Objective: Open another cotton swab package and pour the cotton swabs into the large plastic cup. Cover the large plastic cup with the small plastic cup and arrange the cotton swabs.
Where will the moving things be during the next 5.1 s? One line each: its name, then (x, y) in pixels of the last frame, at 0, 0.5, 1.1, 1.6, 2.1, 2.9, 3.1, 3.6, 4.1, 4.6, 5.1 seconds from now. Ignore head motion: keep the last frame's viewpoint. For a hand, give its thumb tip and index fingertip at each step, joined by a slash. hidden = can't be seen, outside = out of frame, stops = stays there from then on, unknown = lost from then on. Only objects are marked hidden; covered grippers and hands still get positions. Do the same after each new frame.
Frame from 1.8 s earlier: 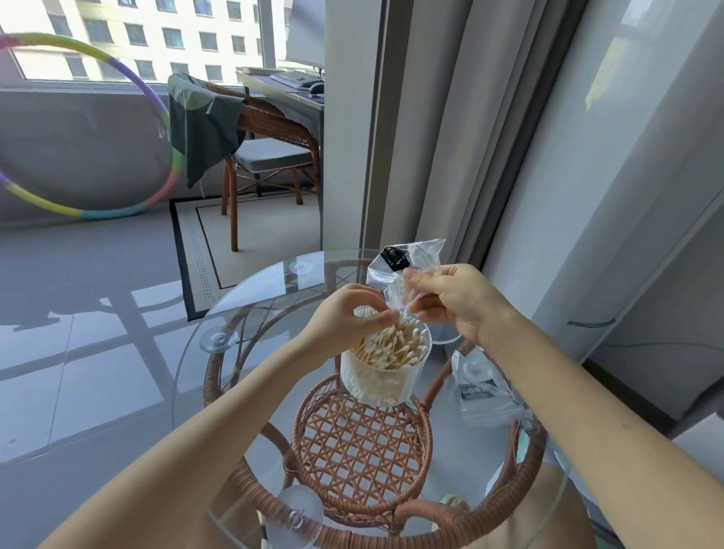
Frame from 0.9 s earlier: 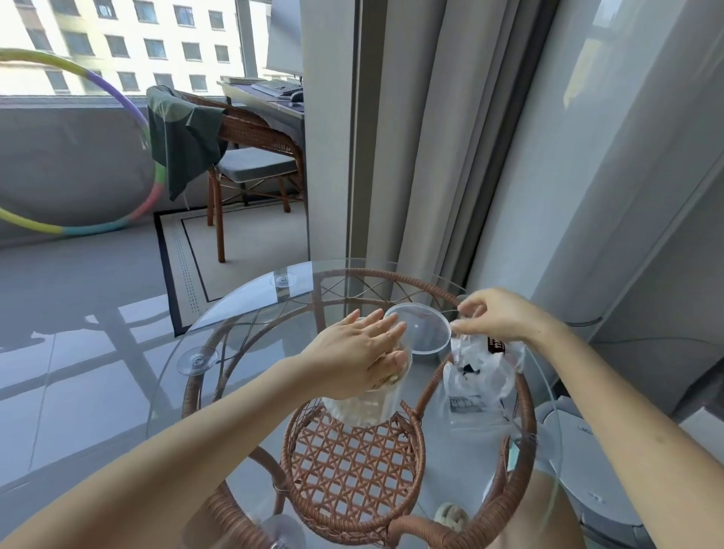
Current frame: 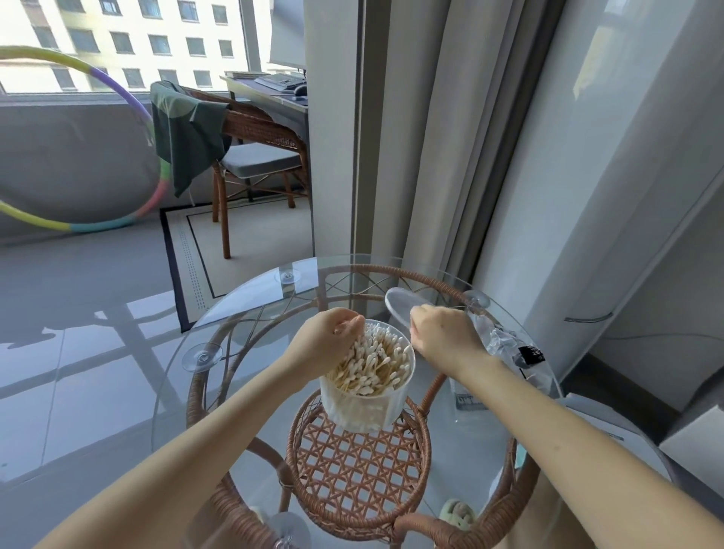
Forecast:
large plastic cup of cotton swabs: (368, 379) (368, 379) (362, 387) (360, 380) (365, 389) (361, 381) (361, 380) (361, 382) (358, 385) stops
shallow round clear plastic lid: (408, 308) (431, 288) (385, 338) (451, 400) (444, 442) (371, 362) (362, 355) (358, 359) (353, 362) (349, 363) (349, 366)
left hand: (362, 312)/(362, 316) (388, 336)/(391, 306) (332, 344)/(346, 331) (346, 363)/(337, 328) (384, 337)/(387, 302) (319, 300)/(343, 313) (325, 312)/(350, 326) (319, 316)/(332, 314) (317, 316)/(323, 331) (315, 331)/(322, 354) (320, 327)/(323, 338)
right hand: (416, 319)/(417, 321) (462, 292)/(459, 290) (405, 324)/(401, 326) (434, 358)/(417, 357) (413, 391)/(406, 397) (376, 313)/(364, 313) (364, 308)/(355, 309) (361, 309)/(358, 306) (372, 309)/(364, 304) (370, 311)/(361, 315) (351, 314)/(365, 343)

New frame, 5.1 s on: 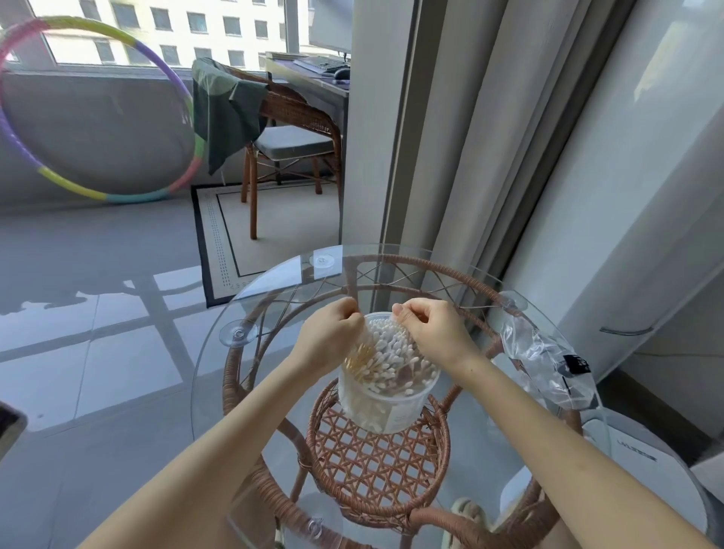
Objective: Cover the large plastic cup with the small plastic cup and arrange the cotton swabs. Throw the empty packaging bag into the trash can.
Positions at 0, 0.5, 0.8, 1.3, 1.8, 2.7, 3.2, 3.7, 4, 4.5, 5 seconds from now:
clear packaging bag with black label: (547, 362) (547, 362) (547, 362) (547, 362) (547, 362) (537, 348) (558, 368) (653, 423) (689, 423) outside (668, 491)
clear packaging bag with printed label: (509, 379) (509, 379) (509, 379) (509, 379) (509, 379) (563, 431) (556, 416) (634, 447) (671, 423) outside (672, 479)
large plastic cup of cotton swabs: (387, 376) (388, 379) (387, 378) (387, 384) (405, 380) (378, 318) stops
shallow round clear plastic lid: (389, 355) (390, 358) (390, 358) (392, 357) (413, 353) (382, 300) stops
left hand: (359, 314)/(361, 325) (379, 315)/(381, 319) (377, 314)/(383, 319) (380, 301)/(387, 301) (439, 389)/(427, 322) (523, 387)/(487, 369) (508, 398)/(502, 363) (576, 419)/(574, 382) (609, 411)/(605, 409) (696, 435)/(681, 429) (665, 417)/(674, 418)
right hand: (391, 303)/(403, 334) (388, 308)/(385, 327) (398, 303)/(391, 321) (415, 302)/(426, 341) (493, 303)/(469, 317) (531, 359)/(575, 310) (565, 373)/(571, 354) (644, 425)/(645, 395) (677, 408)/(674, 405) (722, 453)/(690, 438) (660, 489)/(655, 490)

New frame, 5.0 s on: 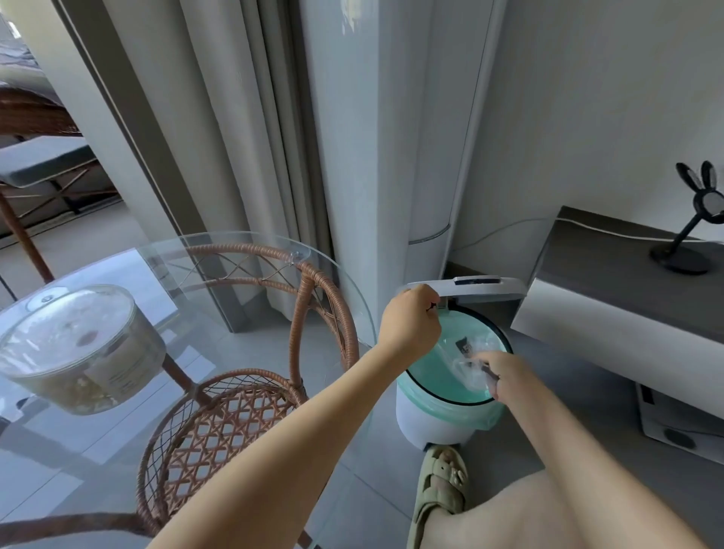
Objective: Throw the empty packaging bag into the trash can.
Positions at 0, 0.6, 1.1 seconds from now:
clear packaging bag with black label: (475, 360) (449, 386) (449, 386)
clear packaging bag with printed label: (462, 353) (425, 373) (425, 373)
left hand: (423, 309)/(435, 305) (394, 296)/(409, 290) (358, 294)/(376, 285)
right hand: (468, 362)/(469, 363) (500, 335)/(499, 335) (476, 334)/(473, 332)

